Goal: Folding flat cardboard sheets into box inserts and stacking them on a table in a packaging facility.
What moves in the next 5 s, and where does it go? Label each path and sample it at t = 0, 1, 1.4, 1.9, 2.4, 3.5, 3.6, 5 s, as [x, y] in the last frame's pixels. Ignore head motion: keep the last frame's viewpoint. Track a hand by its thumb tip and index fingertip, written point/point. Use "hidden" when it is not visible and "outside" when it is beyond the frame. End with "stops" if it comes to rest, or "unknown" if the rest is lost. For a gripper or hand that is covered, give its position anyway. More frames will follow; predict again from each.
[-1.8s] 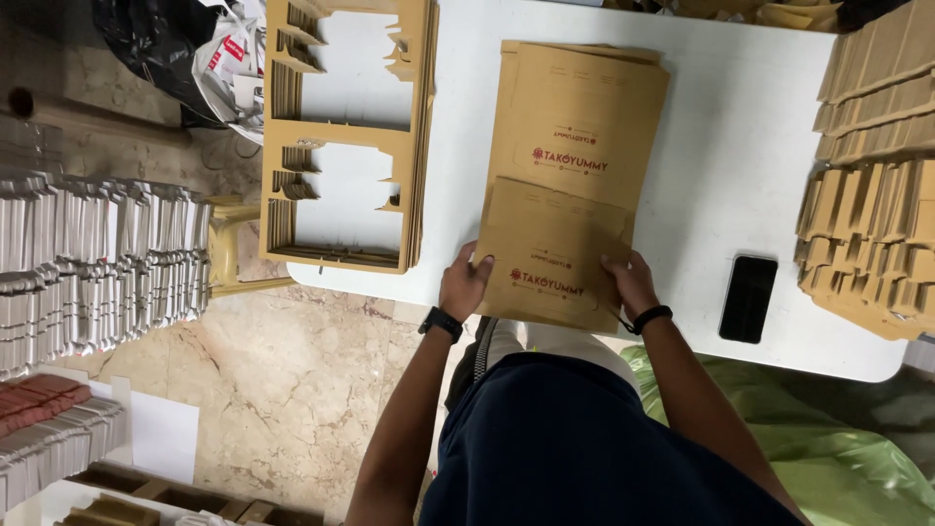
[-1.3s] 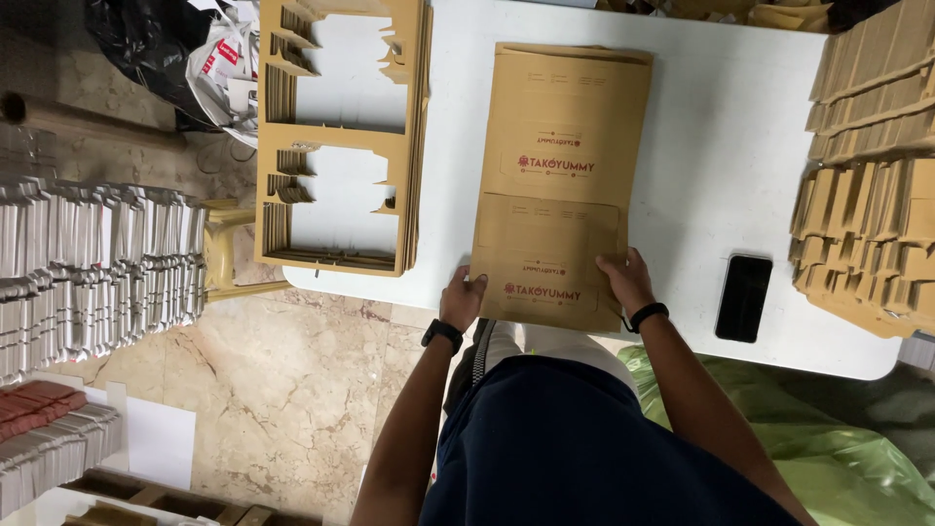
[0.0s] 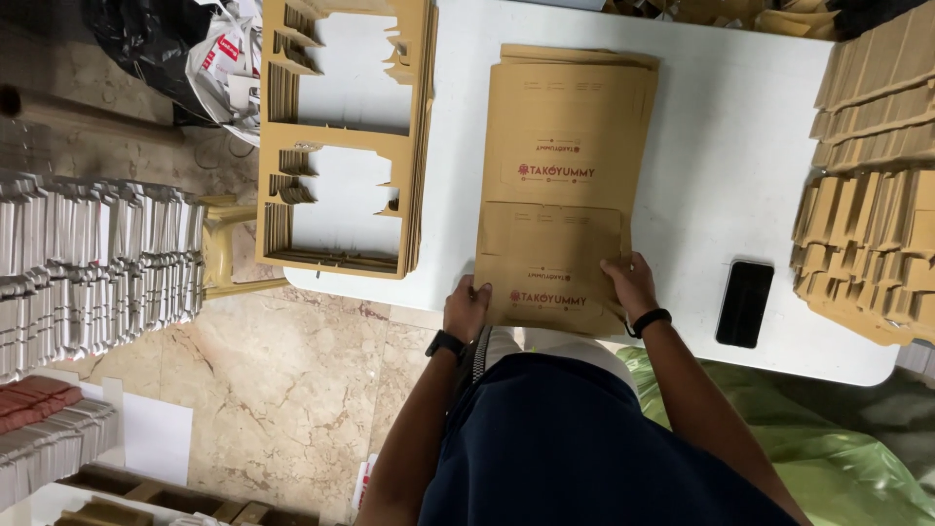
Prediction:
right hand: [599, 259]/[610, 258] [594, 256]/[611, 255] [595, 259]/[611, 259] [606, 283]/[635, 274] [599, 309]/[621, 290] [618, 301]/[624, 298] stops

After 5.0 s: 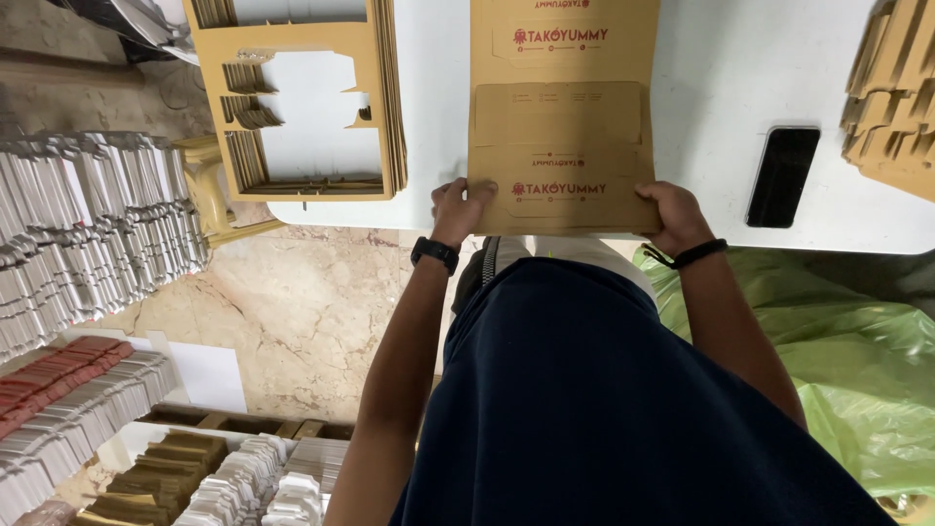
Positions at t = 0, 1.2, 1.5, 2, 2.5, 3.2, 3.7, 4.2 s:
stack of brown TAKOYUMMY printed cardboard sheets: [561, 76] [560, 76] [558, 74] [558, 65] [556, 60] [559, 39] [568, 20] [560, 62]
left hand: [500, 187]/[482, 186] [496, 193]/[481, 190] [499, 182]/[460, 176] [505, 171]/[489, 164] [497, 139]/[492, 147] [492, 91]/[484, 79] [508, 57]/[486, 45] [492, 139]/[499, 111]
right hand: [631, 186]/[634, 186] [615, 186]/[626, 190] [619, 183]/[625, 185] [625, 164]/[629, 164] [641, 164]/[648, 141] [656, 59]/[662, 61] [623, 60]/[655, 23] [628, 139]/[622, 110]

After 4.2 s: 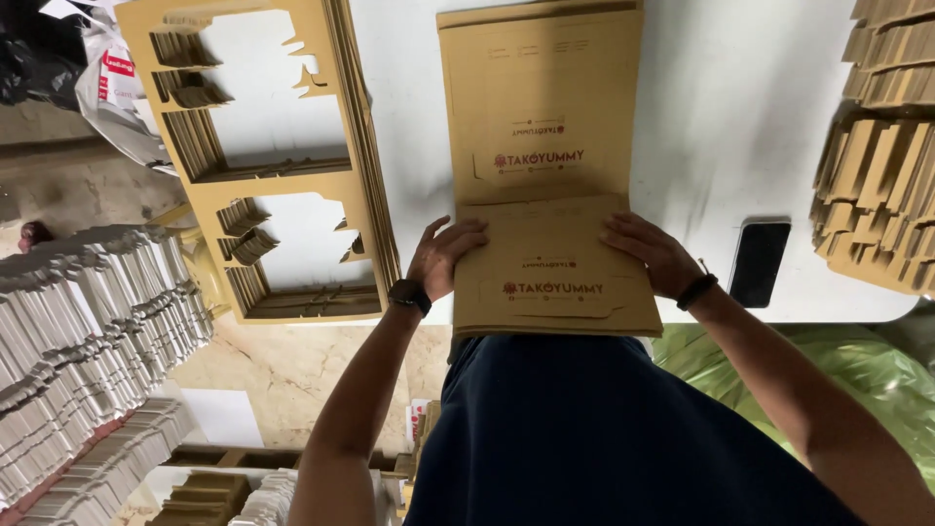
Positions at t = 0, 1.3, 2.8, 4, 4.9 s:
stack of brown TAKOYUMMY printed cardboard sheets: [542, 193] [544, 221] [544, 232] [539, 218] [539, 206]
left hand: [483, 263]/[487, 240] [469, 277]/[472, 243] [486, 321]/[484, 312] [492, 313]/[470, 305] [497, 307]/[478, 307]
right hand: [611, 265]/[604, 237] [635, 274]/[624, 247] [616, 304]/[619, 292] [488, 324]/[505, 336] [500, 315]/[511, 326]

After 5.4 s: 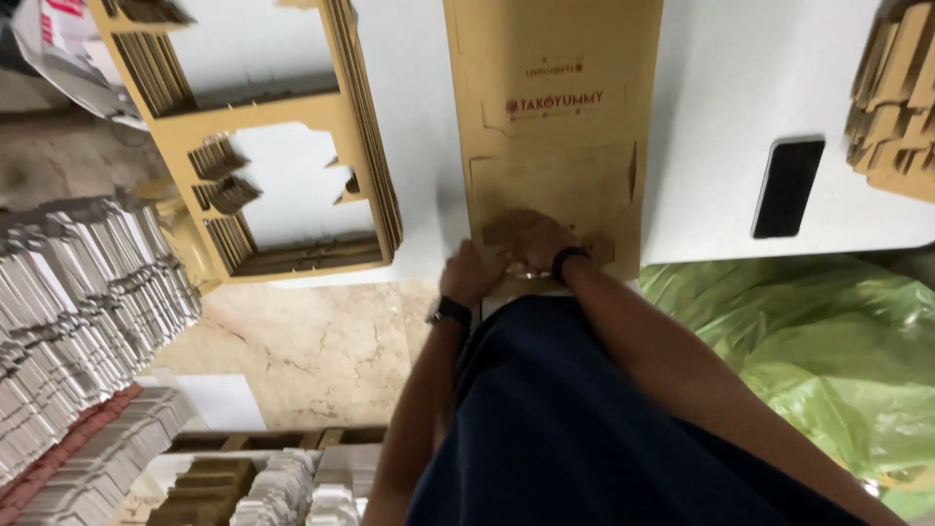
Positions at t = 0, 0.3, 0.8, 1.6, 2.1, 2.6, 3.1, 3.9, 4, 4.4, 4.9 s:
left hand: [512, 253]/[480, 252] [501, 216]/[481, 228] [493, 221]/[487, 234] [492, 220]/[491, 245] [503, 206]/[488, 232] [484, 209]/[482, 223] [491, 203]/[488, 208] [495, 210]/[481, 211] [496, 218]/[472, 210] [517, 256]/[474, 237] [539, 265]/[515, 245]
right hand: [510, 248]/[521, 251] [501, 212]/[519, 233] [484, 204]/[501, 222] [509, 234]/[519, 247] [515, 228]/[524, 238] [503, 230]/[513, 240] [510, 228]/[520, 233] [492, 222]/[502, 227] [491, 232]/[502, 227] [516, 220]/[528, 235] [648, 231]/[639, 228]

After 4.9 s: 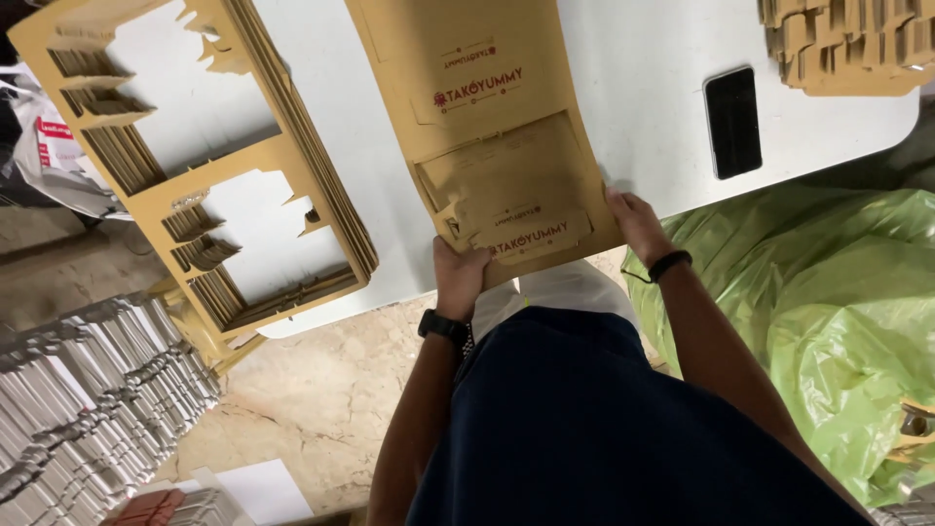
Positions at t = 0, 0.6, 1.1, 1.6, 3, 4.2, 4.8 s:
left hand: [496, 242]/[471, 232] [573, 159]/[508, 113] [598, 181]/[535, 115] [590, 180]/[530, 124] [572, 212]/[548, 136] [549, 197]/[521, 123] [560, 188]/[519, 128]
right hand: [596, 187]/[594, 192] [570, 208]/[586, 209] [599, 186]/[605, 211] [592, 198]/[595, 217] [577, 194]/[566, 205] [570, 181]/[590, 199] [566, 178]/[589, 198]

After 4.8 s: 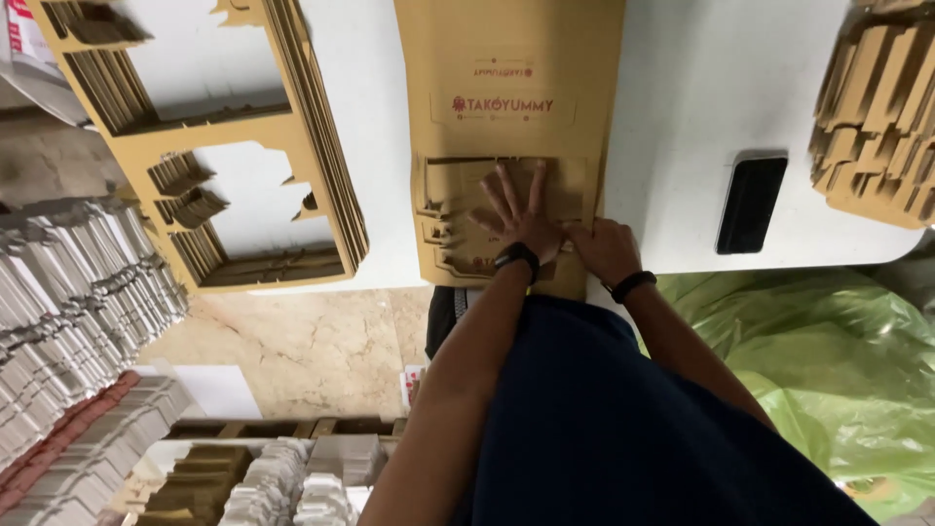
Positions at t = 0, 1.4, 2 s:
stack of brown TAKOYUMMY printed cardboard sheets: [505, 145] [514, 147] [525, 155]
left hand: [564, 224]/[540, 155] [551, 280]/[538, 275] [558, 262]/[542, 251]
right hand: [572, 221]/[588, 248] [640, 208]/[621, 213] [538, 268]/[538, 263]

